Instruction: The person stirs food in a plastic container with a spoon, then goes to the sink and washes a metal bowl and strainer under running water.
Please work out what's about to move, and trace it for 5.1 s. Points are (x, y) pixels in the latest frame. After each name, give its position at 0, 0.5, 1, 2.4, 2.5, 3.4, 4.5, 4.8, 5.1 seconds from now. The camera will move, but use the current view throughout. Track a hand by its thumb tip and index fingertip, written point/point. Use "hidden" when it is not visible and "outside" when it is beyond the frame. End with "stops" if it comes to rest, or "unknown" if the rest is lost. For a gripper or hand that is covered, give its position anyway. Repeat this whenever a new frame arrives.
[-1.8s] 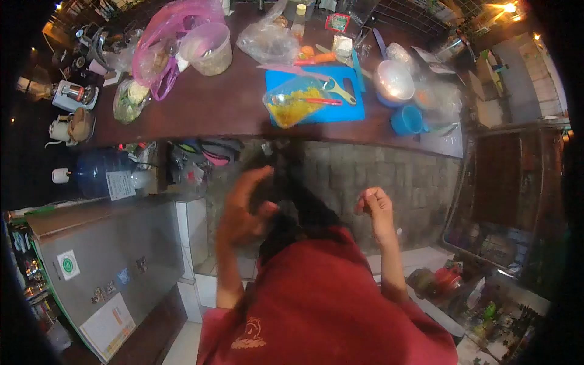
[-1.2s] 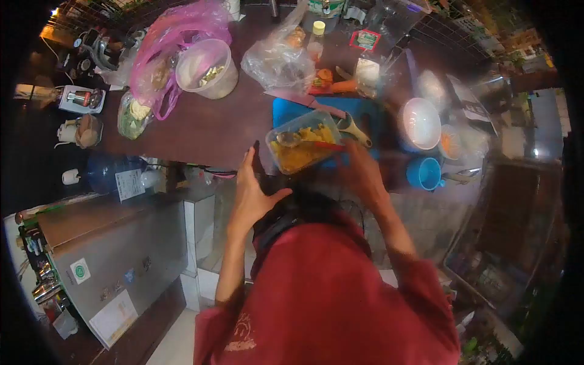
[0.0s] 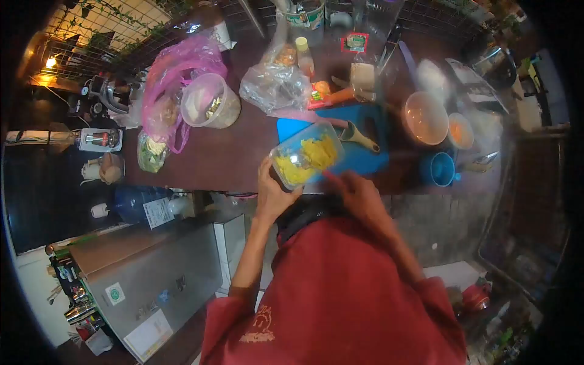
clear rectangular container of yellow mash: (307, 154) (312, 157) (313, 156) (314, 158) (315, 158) (316, 162) (316, 162) (310, 160) (309, 160)
metal spoon with red handle: (317, 171) (305, 181) (303, 178) (316, 156) (325, 152) (345, 155) (336, 160) (333, 162) (338, 165)
left hand: (299, 183)/(270, 156) (311, 183)/(276, 151) (310, 180)/(272, 152) (309, 183)/(283, 150) (308, 184)/(281, 150) (308, 186)/(280, 151) (307, 188)/(281, 151) (302, 184)/(275, 148) (301, 185)/(275, 148)
right hand: (336, 179)/(341, 183) (320, 186)/(331, 195) (312, 186)/(325, 196) (327, 157)/(339, 156) (336, 152)/(349, 151) (360, 159)/(372, 160) (357, 171)/(353, 167) (348, 169)/(353, 170) (349, 177)/(352, 186)

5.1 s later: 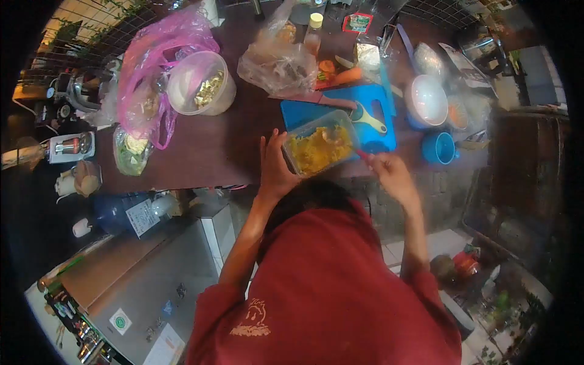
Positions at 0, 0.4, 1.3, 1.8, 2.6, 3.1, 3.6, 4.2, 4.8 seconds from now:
clear rectangular container of yellow mash: (320, 144) (321, 149) (326, 149) (329, 150) (328, 149) (329, 149) (333, 151) (333, 150) (327, 149)
metal spoon with red handle: (353, 148) (340, 155) (333, 153) (346, 163) (330, 163) (353, 157) (340, 165) (353, 165) (336, 168)
left hand: (315, 171)/(286, 134) (308, 187)/(288, 141) (306, 175)/(305, 138) (304, 176)/(305, 137) (306, 176)/(303, 141) (306, 175)/(303, 140) (307, 174)/(303, 144) (308, 175)/(301, 146) (308, 175)/(298, 148)
right hand: (367, 159)/(367, 168) (343, 177)/(350, 164) (326, 193)/(342, 163) (334, 187)/(351, 168) (324, 186)/(336, 169) (341, 193)/(362, 167) (332, 186)/(345, 170) (345, 191)/(357, 175) (317, 200)/(340, 180)

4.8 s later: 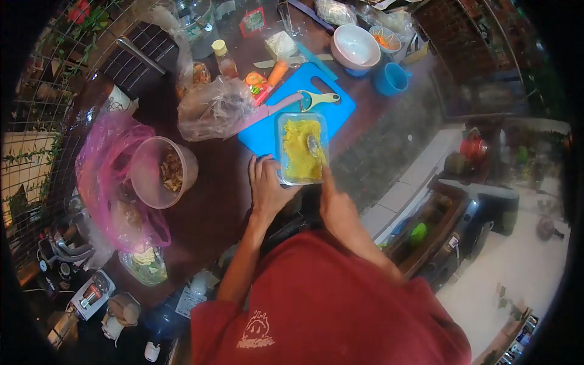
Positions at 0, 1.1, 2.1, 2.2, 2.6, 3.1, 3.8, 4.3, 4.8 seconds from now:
clear rectangular container of yellow mash: (302, 149) (305, 141) (294, 141) stops
metal spoon with red handle: (321, 160) (326, 170) (312, 177) (311, 176) (319, 155) (320, 150) (323, 143) (318, 154) (320, 167)
left hand: (302, 181)/(279, 165) (301, 177)/(274, 154) (295, 174)/(271, 155) (294, 174)/(270, 156) (292, 174)/(272, 157) (294, 174)/(272, 158) (301, 177)/(274, 159) stops
right hand: (325, 196)/(331, 167) (326, 198)/(332, 180) (307, 202)/(314, 187) (308, 203)/(314, 186) (327, 191)/(331, 163) (329, 185)/(330, 154) (349, 167)/(338, 147) (343, 192)/(334, 161) (328, 197)/(329, 172)

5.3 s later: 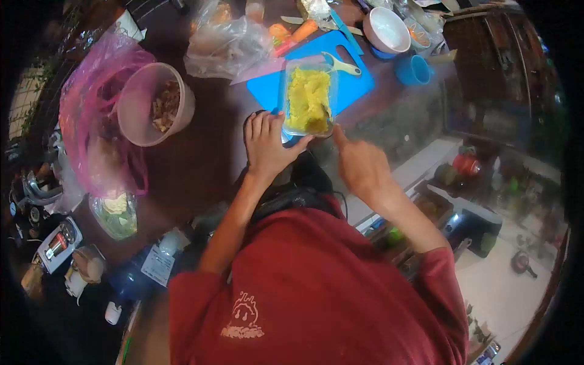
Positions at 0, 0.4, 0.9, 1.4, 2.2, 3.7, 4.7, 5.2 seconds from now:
metal spoon with red handle: (332, 124) (334, 132) (330, 142) (335, 142) (320, 135) (334, 122) (341, 124) (325, 119)
right hand: (346, 161)/(342, 124) (349, 153)/(342, 137) (334, 156)/(329, 149) (351, 151)/(342, 144) (332, 143)/(323, 137) (353, 158)/(345, 129) (352, 141)/(354, 140) (345, 129)/(349, 142)

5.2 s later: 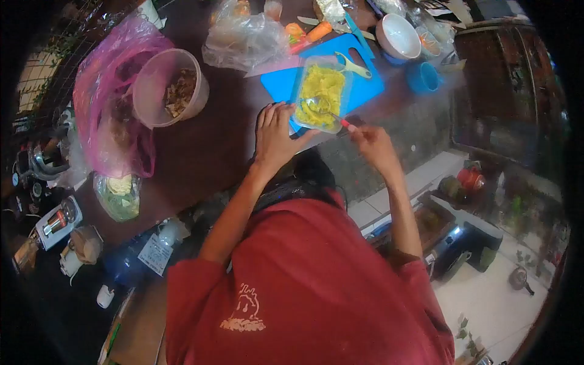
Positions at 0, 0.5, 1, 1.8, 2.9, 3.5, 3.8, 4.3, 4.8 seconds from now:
metal spoon with red handle: (334, 117) (340, 102) (349, 88) (345, 111) (344, 90) (361, 76) (351, 81) (351, 85) (352, 89)
left hand: (315, 132)/(295, 107) (309, 124)/(296, 106) (307, 122)/(296, 98) (301, 118)/(296, 101) (294, 117)/(292, 107) (297, 117)/(291, 109) (298, 118)/(293, 109) (306, 127)/(298, 110) (309, 133)/(305, 110)
right hand: (353, 127)/(356, 141) (355, 110)/(351, 130) (364, 99)/(363, 115) (362, 112)/(378, 129) (358, 91)/(364, 93) (372, 77)/(381, 82) (364, 83)/(368, 85) (365, 86)/(370, 101) (369, 91)/(363, 100)

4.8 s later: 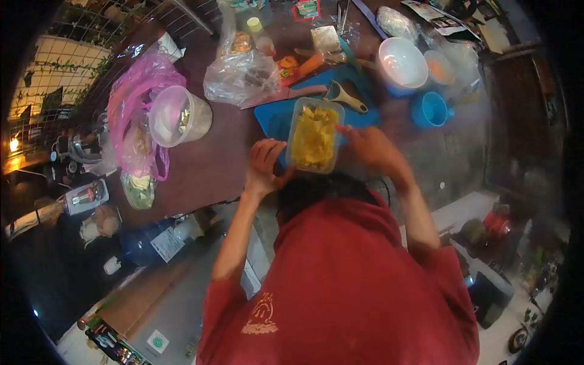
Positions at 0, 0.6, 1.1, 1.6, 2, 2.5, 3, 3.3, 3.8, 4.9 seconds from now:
clear rectangular container of yellow mash: (315, 135) (316, 140) (314, 147) (314, 144) (314, 144) (313, 145) (318, 141) stops
metal spoon with red handle: (332, 125) (331, 133) (328, 163) (314, 160) (313, 162) (310, 154) (341, 154) (337, 151) (313, 159) (345, 158)
left hand: (291, 165)/(284, 144) (295, 173)/(290, 150) (302, 168)/(292, 111) (303, 172)/(286, 120) unknown
right hand: (347, 128)/(347, 136) (344, 139)/(350, 161) (333, 178)/(332, 199) (323, 175)/(324, 197) (326, 173)/(331, 193) (320, 164)/(329, 177) (353, 169)/(356, 195) (344, 160)/(345, 184) (321, 166)/(330, 189) (354, 166)/(356, 190)

